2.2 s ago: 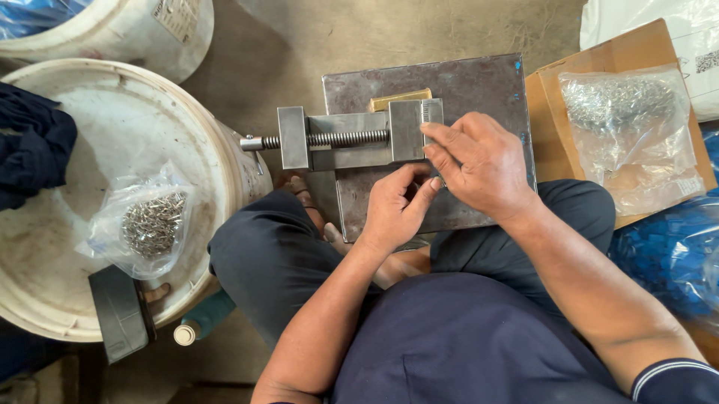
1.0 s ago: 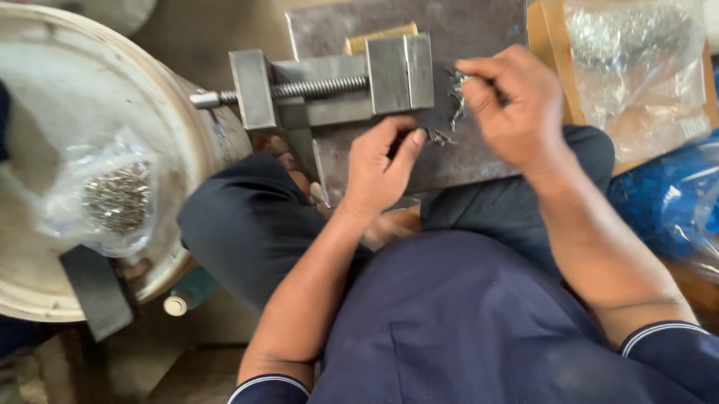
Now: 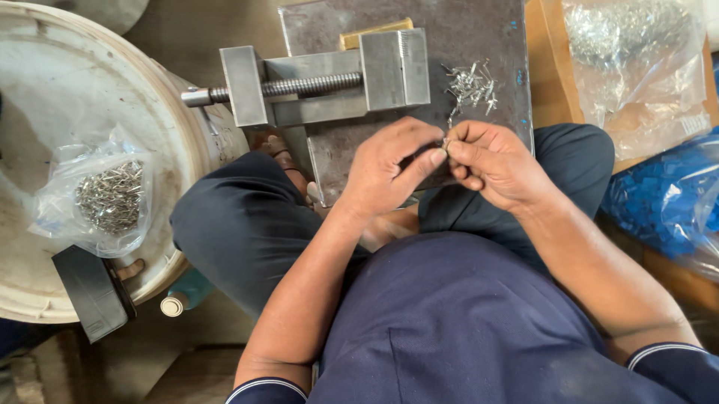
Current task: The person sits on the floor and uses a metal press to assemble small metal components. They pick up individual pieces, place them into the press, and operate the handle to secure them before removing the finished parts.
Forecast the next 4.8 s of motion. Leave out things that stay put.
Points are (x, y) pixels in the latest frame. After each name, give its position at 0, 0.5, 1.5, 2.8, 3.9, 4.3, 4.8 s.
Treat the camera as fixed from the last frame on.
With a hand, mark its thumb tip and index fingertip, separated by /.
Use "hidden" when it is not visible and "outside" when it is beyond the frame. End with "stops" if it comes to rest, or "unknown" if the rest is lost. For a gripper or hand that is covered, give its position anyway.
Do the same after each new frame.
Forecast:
small metal pin: (445, 143) (430, 140) (407, 65) hidden hidden hidden hidden
small metal pin: hidden hidden hidden (440, 125) (448, 120) (414, 64) (407, 61)
left hand: (438, 154)/(437, 136) (424, 149)/(424, 134) (426, 139)/(418, 128) (423, 132)/(419, 119) (429, 139)/(426, 135) stops
right hand: (456, 144)/(450, 145) (442, 149)/(444, 134) (416, 64)/(420, 58) (449, 128)/(453, 123) (458, 116)/(460, 106) (428, 63)/(430, 58) (422, 60)/(421, 53)

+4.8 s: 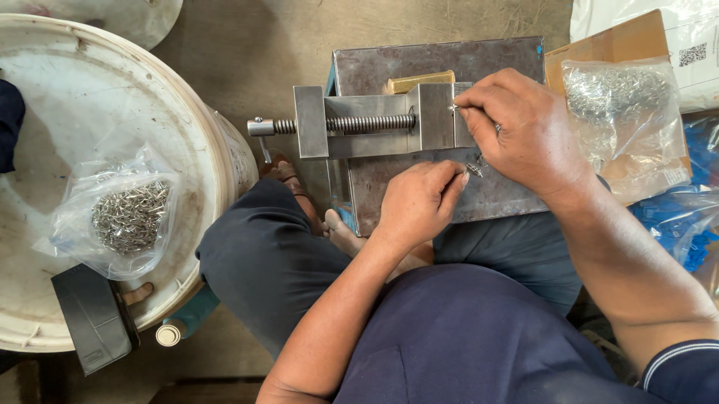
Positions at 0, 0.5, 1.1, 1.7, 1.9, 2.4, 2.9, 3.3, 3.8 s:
small metal pin: hidden (463, 173) (471, 124) (460, 113) (461, 111) hidden hidden hidden hidden
left hand: (465, 177)/(460, 175) (463, 183)/(459, 176) (472, 181)/(462, 166) (473, 180)/(462, 168) (473, 180)/(463, 166) (458, 171)/(453, 161) (462, 173)/(458, 161) (465, 176)/(460, 158) (471, 182)/(467, 174)
right hand: (468, 107)/(468, 101) (467, 181)/(473, 168) (484, 127)/(490, 122) (468, 113)/(475, 106) (465, 113)/(471, 106) (496, 162)/(499, 155) (477, 171)/(483, 166) (478, 172)/(483, 167) (479, 168)/(475, 167)

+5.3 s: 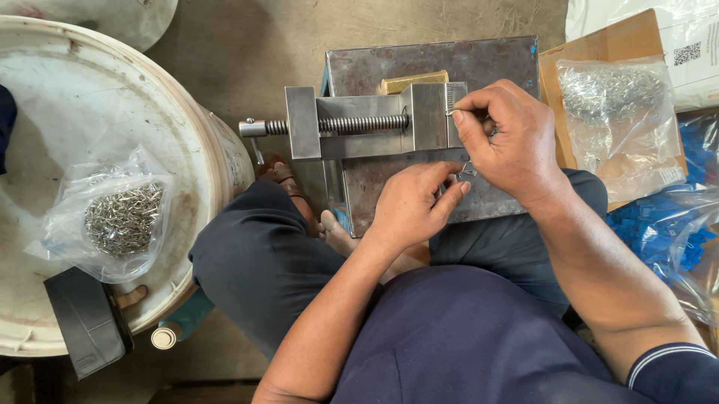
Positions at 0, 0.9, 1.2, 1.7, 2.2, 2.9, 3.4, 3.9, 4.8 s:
small metal pin: hidden hidden (467, 172) (456, 173) (460, 173) (454, 122) hidden hidden hidden
right hand: (458, 113)/(464, 109) (479, 130)/(481, 123) (477, 174)/(480, 164) (464, 179)/(468, 174) (469, 174)/(467, 170) (460, 123)/(465, 117) (485, 169)/(488, 162) (465, 180)/(468, 173) (477, 163)/(472, 164)

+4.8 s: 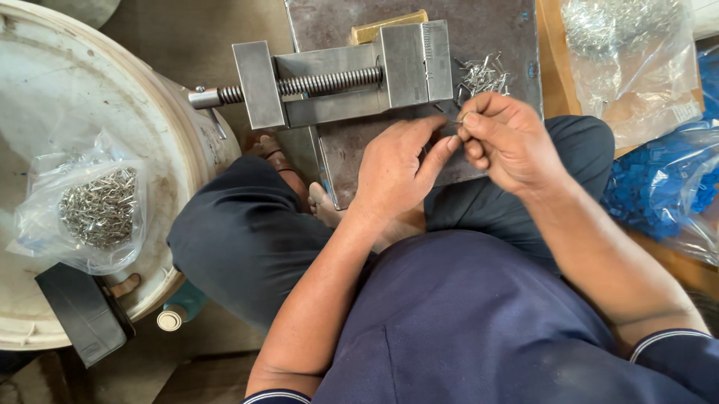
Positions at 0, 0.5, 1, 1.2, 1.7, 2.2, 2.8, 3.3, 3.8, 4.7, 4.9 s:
small metal pin: (460, 125) (452, 133) (438, 79) (433, 78) hidden hidden hidden hidden hidden hidden hidden
small metal pin: hidden hidden (462, 125) (462, 125) (462, 125) (464, 125) (448, 139) (449, 144) (440, 87) hidden hidden
left hand: (454, 141)/(445, 123) (449, 141)/(442, 142) unknown
right hand: (473, 117)/(468, 119) (460, 134)/(459, 123) (454, 79)/(458, 74) (444, 76)/(450, 70) (482, 99)/(485, 91) (469, 123)/(476, 118) (460, 143)/(463, 140) (457, 147)/(460, 135) (449, 89)/(458, 82) (446, 119)/(449, 116) (442, 115)/(445, 110)

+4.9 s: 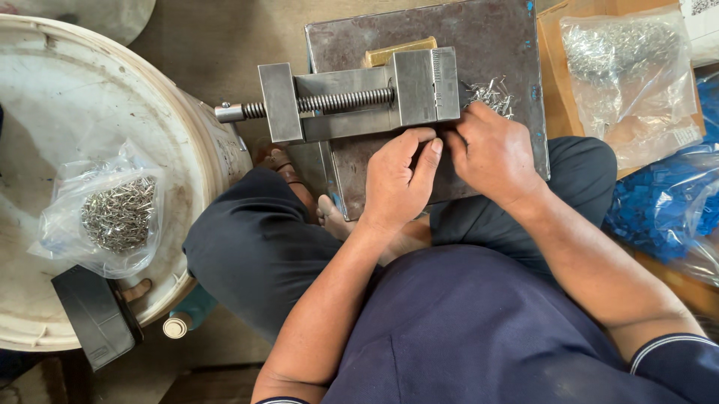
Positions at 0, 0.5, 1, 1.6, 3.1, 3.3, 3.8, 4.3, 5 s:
small metal pin: (445, 130) (450, 139) (456, 148) (456, 141) (447, 99) (443, 102) (441, 106) hidden hidden
small metal pin: hidden hidden hidden hidden hidden hidden hidden (465, 132) (456, 157)
left hand: (438, 143)/(436, 138) (442, 145)/(439, 136) (452, 158)/(451, 154) (454, 157)/(452, 147) (458, 163)/(451, 147) (458, 164)/(452, 147) (454, 161)/(448, 146) (447, 160)/(442, 147) (444, 158)/(441, 143)
right hand: (448, 132)/(451, 127) (453, 124)/(466, 118) (470, 145)/(464, 141) (460, 137)/(468, 133) (450, 98)/(463, 93) (446, 101)/(459, 96) (481, 104)/(484, 98) (470, 143)/(473, 136) (462, 165)/(465, 154)

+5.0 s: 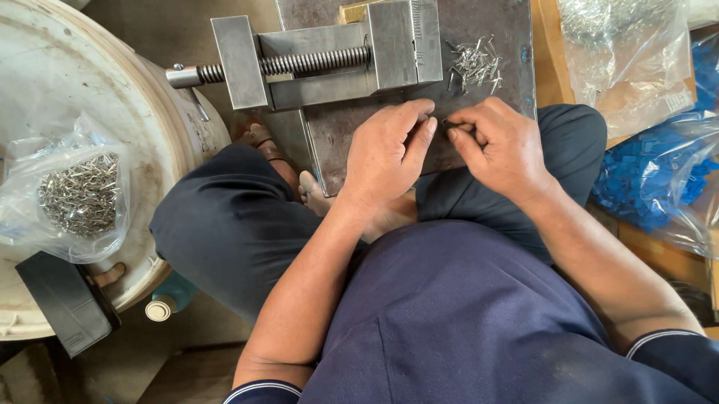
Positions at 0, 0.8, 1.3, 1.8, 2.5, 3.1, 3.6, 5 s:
small metal pin: (446, 123) (447, 119) (448, 118) (450, 88) (429, 65) (430, 64) (428, 62) (411, 74)
left hand: (432, 123)/(429, 106) (442, 131)/(439, 123) (441, 136)/(426, 136) (440, 131)/(435, 115) (442, 137)/(437, 117) (443, 137)/(438, 117) (442, 136)/(436, 114) (453, 132)/(443, 110)
right hand: (452, 132)/(455, 120) (463, 113)/(458, 116) (457, 124)/(456, 111) (458, 87)/(465, 83) (438, 61)/(448, 59) (438, 58)/(448, 56) (440, 67)/(440, 51) (475, 111)/(479, 112)

